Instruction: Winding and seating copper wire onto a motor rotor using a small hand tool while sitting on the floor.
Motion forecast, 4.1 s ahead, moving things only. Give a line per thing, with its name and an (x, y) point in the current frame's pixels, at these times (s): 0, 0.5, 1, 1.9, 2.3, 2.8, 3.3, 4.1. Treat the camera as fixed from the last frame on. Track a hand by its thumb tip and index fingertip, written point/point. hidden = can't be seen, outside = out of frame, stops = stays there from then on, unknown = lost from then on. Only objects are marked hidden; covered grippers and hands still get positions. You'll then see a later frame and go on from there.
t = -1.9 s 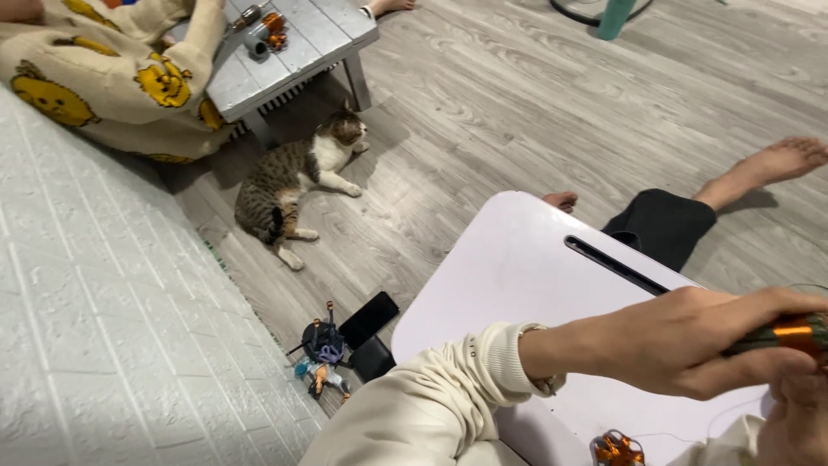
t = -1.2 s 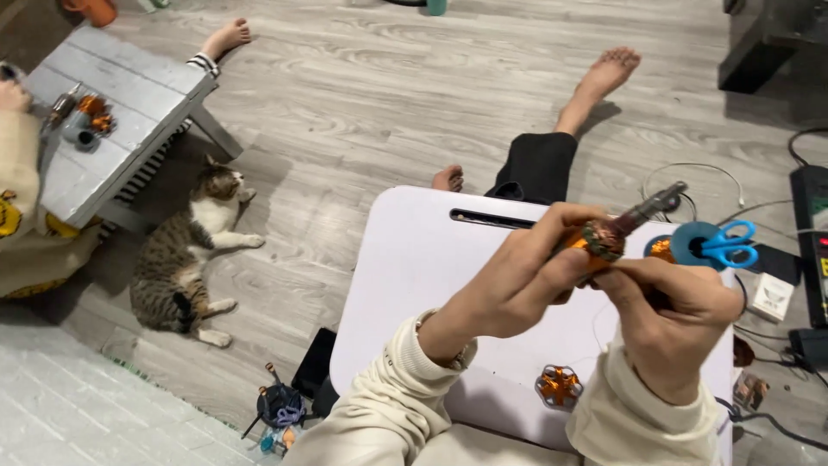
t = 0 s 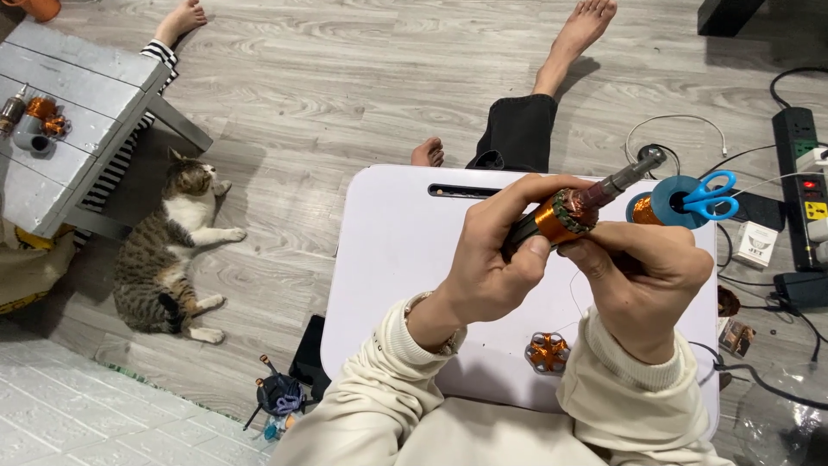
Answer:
copper-wound motor rotor with steel shaft: (564, 216) (572, 208) (564, 209) (559, 214) (557, 215) (513, 152) (510, 154) (513, 168)
left hand: (539, 256)/(578, 186) (556, 240)/(586, 168) (545, 246)/(578, 177) (544, 252)/(579, 182) (556, 261)/(577, 183) (528, 177)/(523, 124) (526, 177)/(519, 125) (528, 194)/(524, 134)
right hand: (560, 251)/(579, 234) (568, 239)/(583, 228) (568, 243)/(580, 236) (559, 246)/(575, 232) (563, 245)/(574, 235) (730, 54)/(708, 65) (587, 17)/outside (707, 14)/outside

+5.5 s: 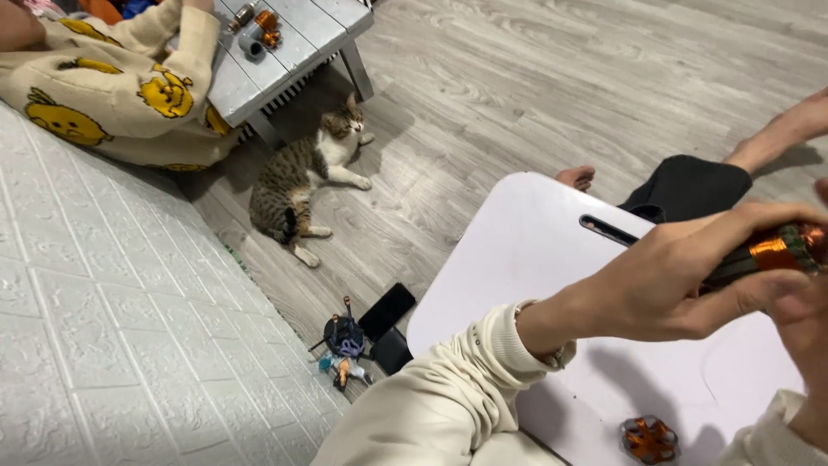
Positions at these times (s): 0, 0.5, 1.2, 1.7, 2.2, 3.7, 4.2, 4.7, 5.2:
copper-wound motor rotor with steel shaft: (783, 249) (795, 271) (796, 289) (814, 306) (802, 316) outside (818, 324) outside (813, 327)
left hand: (787, 309)/(813, 234) (794, 298)/outside (774, 294)/outside (784, 334)/outside (775, 345)/outside (778, 353)/outside (756, 354)/outside (792, 356)/outside (770, 354)/outside
right hand: (817, 258)/(820, 181) (776, 321)/(795, 311) (772, 322)/(783, 333) (765, 332)/(786, 332) (762, 341)/(785, 337) (785, 344)/(813, 346) (771, 343)/(808, 350) (784, 346)/(804, 353) (762, 347)/(787, 343)

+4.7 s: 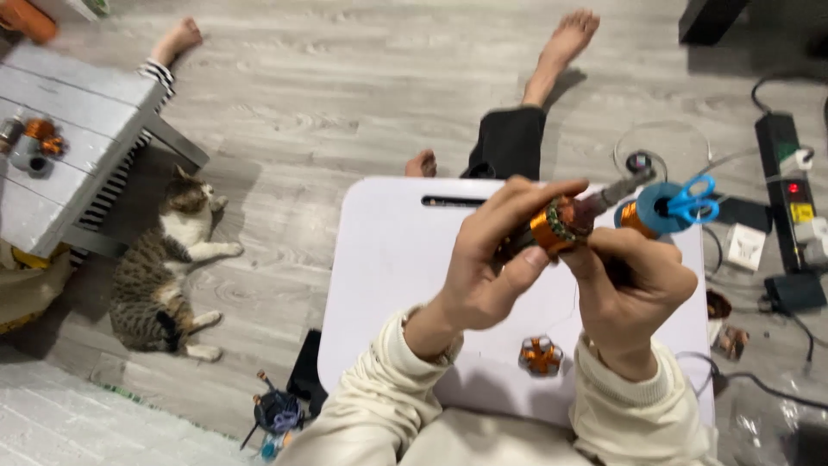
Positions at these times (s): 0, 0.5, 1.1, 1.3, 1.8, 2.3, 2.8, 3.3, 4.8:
left hand: (544, 259)/(574, 184) (535, 263)/(564, 198) (545, 238)/(583, 178) (546, 251)/(584, 191) (536, 252)/(569, 193) (537, 261)/(570, 196) (541, 242)/(576, 177) (533, 261)/(563, 194) (534, 273)/(568, 203)
right hand: (562, 248)/(575, 247) (552, 255)/(565, 244) (565, 243)/(577, 233) (558, 244)/(575, 233) (555, 246)/(571, 239) (561, 247)/(575, 242) (564, 242)/(572, 227) (562, 243)/(574, 245) (556, 252)/(569, 251)

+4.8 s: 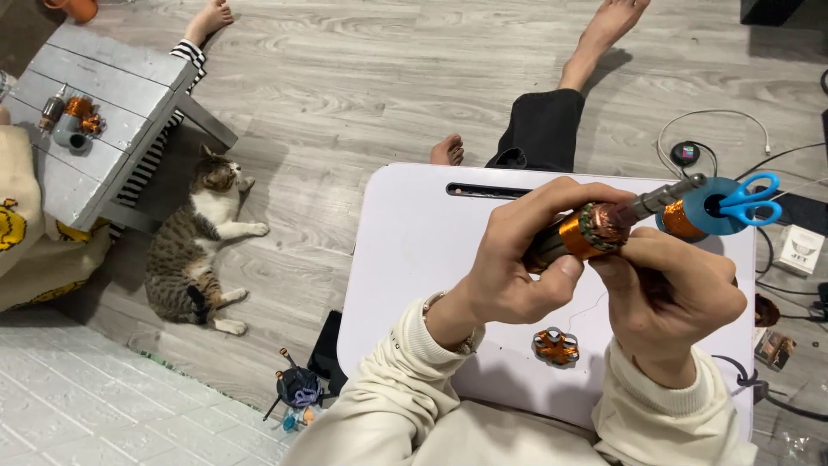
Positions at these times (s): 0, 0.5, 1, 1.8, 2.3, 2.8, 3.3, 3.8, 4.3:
copper-wound motor rotor with steel shaft: (590, 232) (615, 217) (600, 225) (608, 233) (605, 229) (609, 223) (622, 218) stops
small six-lobed copper coil core: (555, 346) (555, 346) (570, 347) (561, 342) (559, 343) (549, 381) (547, 400) stops
left hand: (570, 276)/(613, 201) (587, 248)/(633, 176) (576, 255)/(621, 185) (583, 271)/(627, 199) (594, 264)/(626, 194) (588, 250)/(627, 187) (593, 231)/(626, 181) (594, 245)/(629, 183) (591, 241)/(624, 187)
right hand: (594, 251)/(609, 250) (606, 242)/(622, 234) (599, 250)/(614, 254) (606, 258)/(621, 242) (613, 257)/(623, 245) (609, 252)/(619, 250) (616, 248)/(627, 234) (613, 248)/(626, 239) (621, 249)/(628, 246)

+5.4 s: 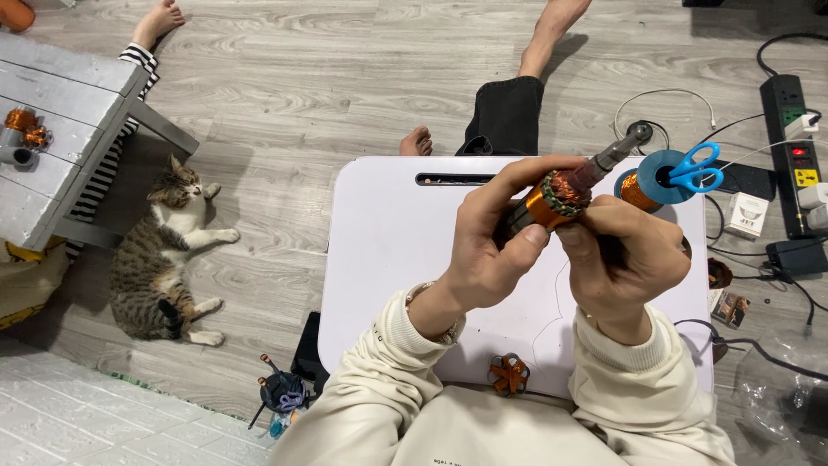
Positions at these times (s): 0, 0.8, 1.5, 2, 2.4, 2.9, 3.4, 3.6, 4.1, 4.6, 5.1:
copper-wound motor rotor with steel shaft: (555, 199) (565, 196) (559, 209) (566, 198) (549, 204) (535, 211) (547, 207) (557, 199) (549, 209) (563, 189) (556, 193)
left hand: (541, 238)/(569, 164) (543, 237)/(577, 155) (537, 237)/(570, 170) (547, 234)/(580, 157) (531, 235)/(562, 168) (532, 246)/(553, 175) (543, 251)/(568, 172) (552, 243)/(578, 158) (544, 250)/(564, 172) (550, 210)/(563, 148) (524, 200)/(555, 156)
right hand: (564, 222)/(571, 225) (572, 224)/(580, 217) (572, 237)/(579, 225) (570, 228)/(581, 224) (562, 232)/(577, 231) (549, 236)/(569, 228) (561, 232)/(579, 221) (569, 223)/(587, 222) (563, 230)/(585, 228) (561, 215)/(579, 215) (557, 221)/(573, 217)

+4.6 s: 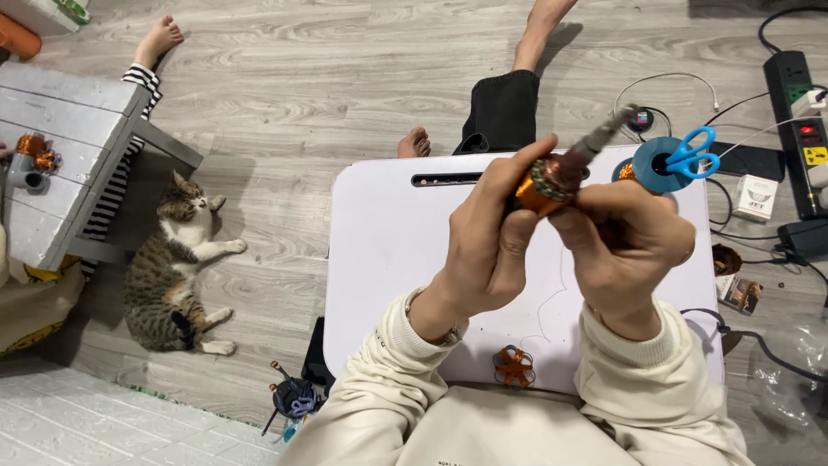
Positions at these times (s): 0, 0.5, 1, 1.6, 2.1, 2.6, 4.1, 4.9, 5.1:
copper-wound motor rotor with steel shaft: (547, 185) (541, 189) (552, 179) (548, 188) (540, 196) (538, 183) (527, 197) (542, 190) (541, 191)
left hand: (535, 207)/(545, 143) (508, 198)/(540, 152) (532, 199)/(553, 144) (519, 214)/(559, 157) (523, 234)/(550, 165) (518, 212)/(555, 150) (538, 231)/(553, 163) (512, 205)/(546, 139) (506, 202)/(551, 147)
right hand: (552, 210)/(569, 210) (548, 216)/(563, 212) (552, 212)/(566, 196) (561, 219)/(573, 208) (569, 223)/(571, 216) (554, 211)/(565, 211) (543, 208)/(545, 222) (554, 207)/(552, 217) (559, 207)/(555, 219)

